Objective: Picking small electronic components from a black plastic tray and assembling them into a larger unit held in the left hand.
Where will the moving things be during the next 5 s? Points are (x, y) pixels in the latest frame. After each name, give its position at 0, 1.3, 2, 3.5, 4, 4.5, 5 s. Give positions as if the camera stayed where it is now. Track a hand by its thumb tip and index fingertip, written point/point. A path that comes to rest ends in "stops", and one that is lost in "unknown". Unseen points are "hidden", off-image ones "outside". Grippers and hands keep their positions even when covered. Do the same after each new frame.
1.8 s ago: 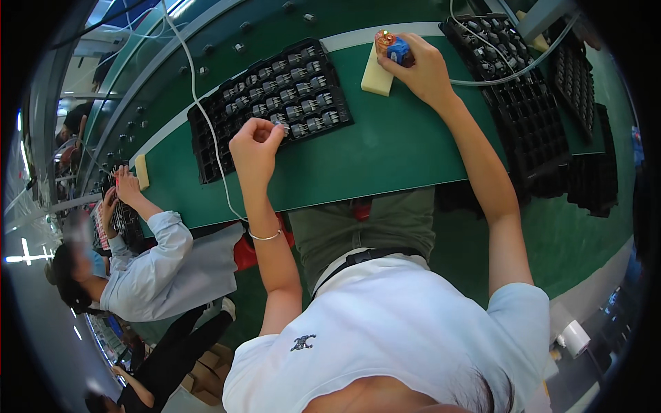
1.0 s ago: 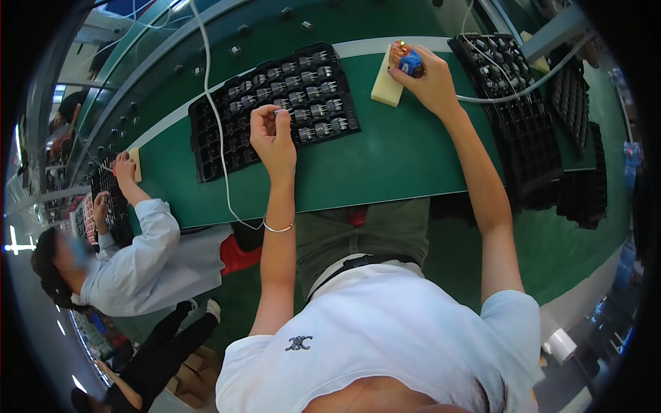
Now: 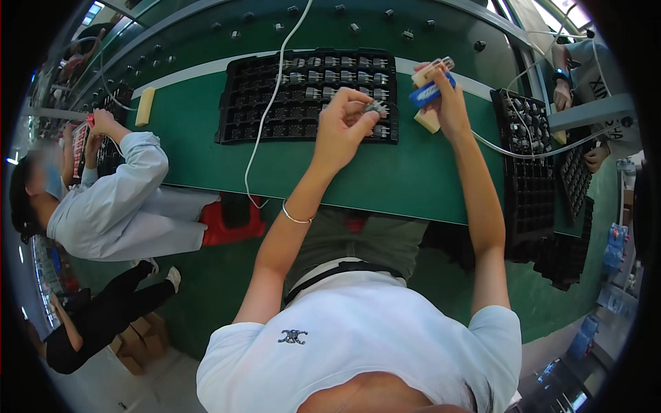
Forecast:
blue clip tester with indicator lights: (429, 88) (459, 99) (458, 98) (416, 111) (469, 103) (457, 97) (453, 90)
small pinned component: (376, 108) hidden hidden (379, 22) stops
small pinned component: hidden (329, 107) (374, 102) (402, 114) (453, 101) (451, 96) (447, 81)
small pinned component: (365, 128) (365, 128) hidden hidden hidden (356, 100) (371, 100)
left hand: (375, 110)/(367, 100) (332, 102)/(317, 105) (364, 100)/(364, 93) (396, 123)/(387, 111) (346, 110)/(329, 115) (353, 99)/(346, 102) (367, 99)/(364, 94)
right hand: (432, 70)/(417, 70) (443, 98)/(457, 90) (443, 97)/(456, 89) (414, 101)/(401, 98) (459, 99)/(462, 90) (442, 99)/(456, 90) (438, 90)/(452, 79)

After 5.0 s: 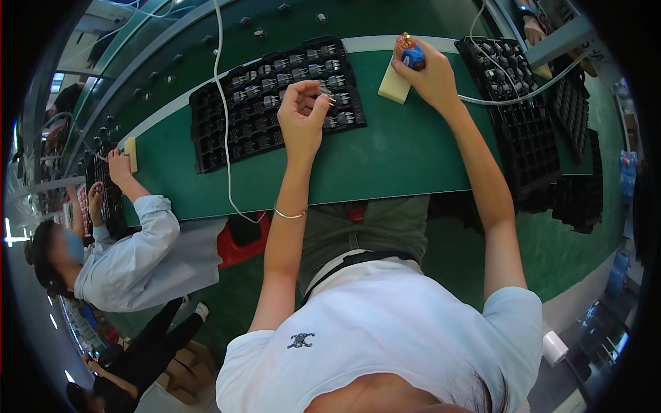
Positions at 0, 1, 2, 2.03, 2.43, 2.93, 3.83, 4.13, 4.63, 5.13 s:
blue clip tester with indicator lights: (411, 55) (373, 86) (423, 63) (422, 63) (417, 62) (419, 62) (383, 1) (364, 41) (371, 93) (425, 60)
small pinned component: (387, 54) (340, 19) stops
small pinned component: (326, 95) (342, 105) (403, 71) (402, 71) (403, 70) (403, 70) (377, 17) (371, 18) (345, 20) (345, 20)
small pinned component: hidden hidden (305, 124) (306, 124) (327, 107) (337, 102) (336, 96) (330, 97) (350, 106) (405, 68)
left hand: (323, 95)/(319, 91) (349, 110)/(338, 99) (316, 123)/(299, 132) (315, 123)/(299, 132) (323, 106)/(318, 112) (338, 101)/(333, 98) (341, 101)/(326, 95) (334, 99)/(318, 99) (354, 111)/(335, 107) (278, 93)/(263, 105)
right hand: (394, 60)/(407, 44) (364, 84)/(357, 76) (405, 69)/(418, 53) (404, 70)/(417, 53) (402, 71)/(415, 53) (403, 71)/(414, 54) (368, 9)/(385, 7) (352, 32)/(346, 39) (363, 84)/(352, 84) (412, 60)/(419, 43)

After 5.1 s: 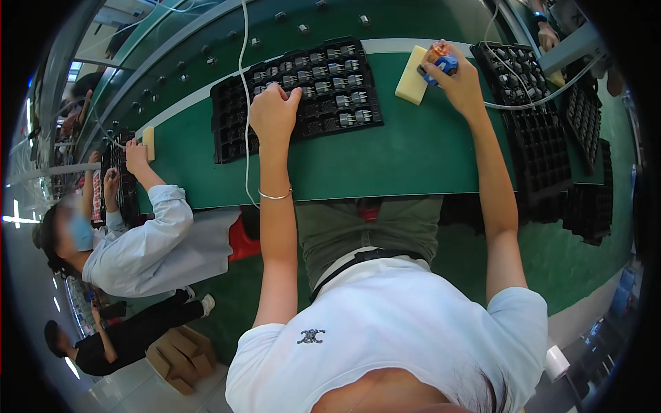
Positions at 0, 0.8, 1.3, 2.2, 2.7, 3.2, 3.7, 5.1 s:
blue clip tester with indicator lights: (442, 63) (431, 64) (425, 32) (415, 5) (409, 7) (409, 71) (413, 76) (436, 73)
small pinned component: (422, 70) (408, 55) (401, 48) hidden hidden hidden hidden (337, 13)
small pinned component: hidden (337, 84) (361, 85) (364, 82) (361, 82) (382, 82) (391, 87) (420, 79)
left hand: (298, 89)/(282, 100) (332, 83)/(327, 84) (355, 86)/(357, 82) (367, 87)/(355, 83) (366, 87)/(354, 85) (383, 91)/(367, 84) (392, 101)/(374, 92) (253, 86)/(246, 95)
right hand: (429, 62)/(436, 46) (416, 71)/(429, 56) (407, 39)/(412, 34) (405, 7)/(410, 1) (400, 5)/outside (408, 62)/(398, 55) (407, 70)/(398, 63) (424, 77)/(432, 63)

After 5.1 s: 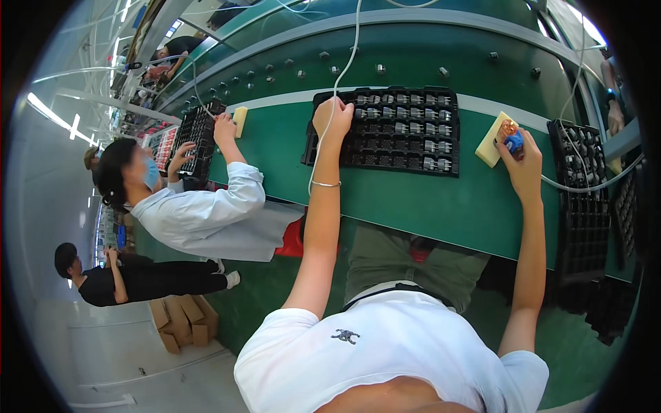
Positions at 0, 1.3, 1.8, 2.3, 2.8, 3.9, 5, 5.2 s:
blue clip tester with indicator lights: (511, 139) (506, 130) (510, 129) (509, 127) (511, 124) (504, 127) (486, 118) (488, 147)
small pinned component: (497, 142) hidden hidden hidden hidden hidden (469, 70) (469, 70)
small pinned component: hidden (432, 142) (431, 143) (431, 142) (432, 143) (428, 140) (434, 135) (464, 146)
left hand: (350, 106)/(341, 112) (424, 139)/(427, 134) (420, 138)/(430, 134) (420, 137)/(429, 134) (421, 136)/(429, 134) (419, 136)/(425, 133) (443, 142)/(432, 135) (467, 153)/(455, 144)
right hand: (500, 141)/(509, 129) (495, 137)/(507, 121) (500, 134)/(510, 128) (499, 136)/(510, 126) (502, 134)/(513, 125) (497, 133)/(509, 122) (479, 109)/(475, 99) (482, 140)/(478, 128)

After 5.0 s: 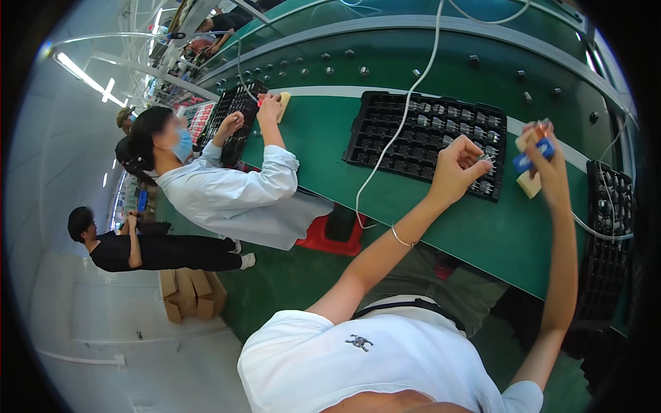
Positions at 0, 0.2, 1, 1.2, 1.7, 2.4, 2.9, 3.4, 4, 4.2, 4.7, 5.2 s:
blue clip tester with indicator lights: (534, 151) (531, 180) (525, 181) (541, 183) (555, 169) (554, 169) (546, 91) (540, 148) (525, 180) (568, 169) (556, 168) (555, 169)
small pinned component: (485, 159) (516, 178) (528, 185) (537, 185) hidden hidden hidden (540, 113) stops
small pinned component: hidden hidden hidden hidden hidden (507, 168) (494, 158) (500, 159) (516, 187) (559, 170) hidden hidden
small pinned component: hidden hidden hidden hidden hidden hidden hidden hidden hidden hidden (448, 137) (497, 144)
left hand: (489, 166)/(480, 157) (511, 182)/(501, 171) (511, 184)/(502, 173) (490, 161)/(477, 146) (426, 117)/(413, 118) (488, 162)/(490, 155) (487, 152)/(486, 153) (491, 161)/(492, 151) (507, 195)/(501, 173) (456, 145)/(440, 142) (448, 134)/(439, 136) (492, 134)/(494, 137)
right hand: (529, 141)/(526, 128) (528, 172)/(525, 159) (526, 178)/(516, 165) (539, 182)/(533, 164) (546, 169)/(557, 160) (544, 163)/(556, 157) (536, 99)/(544, 98) (530, 139)/(528, 136) (521, 175)/(517, 163) (558, 165)/(564, 153) (544, 168)/(556, 160) (543, 170)/(556, 160)

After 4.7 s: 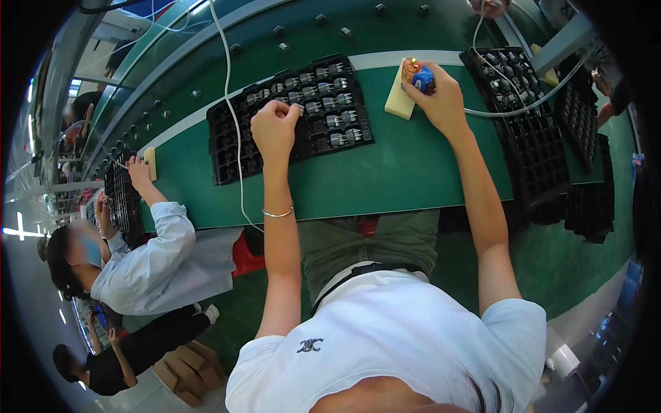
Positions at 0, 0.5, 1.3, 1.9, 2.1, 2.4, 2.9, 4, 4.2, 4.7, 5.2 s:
blue clip tester with indicator lights: (419, 75) (419, 77) (393, 17) (415, 90) (416, 94) (416, 93) (418, 94) (427, 83) (432, 83) (434, 79) (431, 65)
small pinned component: (296, 108) (342, 88) (348, 91) (387, 97) (393, 97) (393, 98) (397, 98) (412, 90) (415, 89) (417, 90) hidden
small pinned component: hidden hidden hidden hidden hidden hidden hidden hidden (300, 88) (364, 80) (372, 79)
left hand: (294, 106)/(288, 113) (332, 82)/(336, 84) (341, 88)/(344, 87) (390, 108)/(375, 94) (395, 110)/(381, 98) (394, 110)/(379, 100) (402, 109)/(388, 95) (295, 95)/(288, 100) (296, 88)/(291, 94) (353, 73)/(362, 71) (366, 67)/(374, 75)
right hand: (406, 83)/(417, 69) (406, 85)/(416, 68) (382, 24)/(391, 15) (408, 81)/(405, 73) (410, 85)/(404, 79) (409, 83)/(402, 79) (414, 82)/(403, 79) (417, 88)/(427, 71) (420, 88)/(429, 73) (423, 83)/(429, 66) (419, 72)/(424, 61)

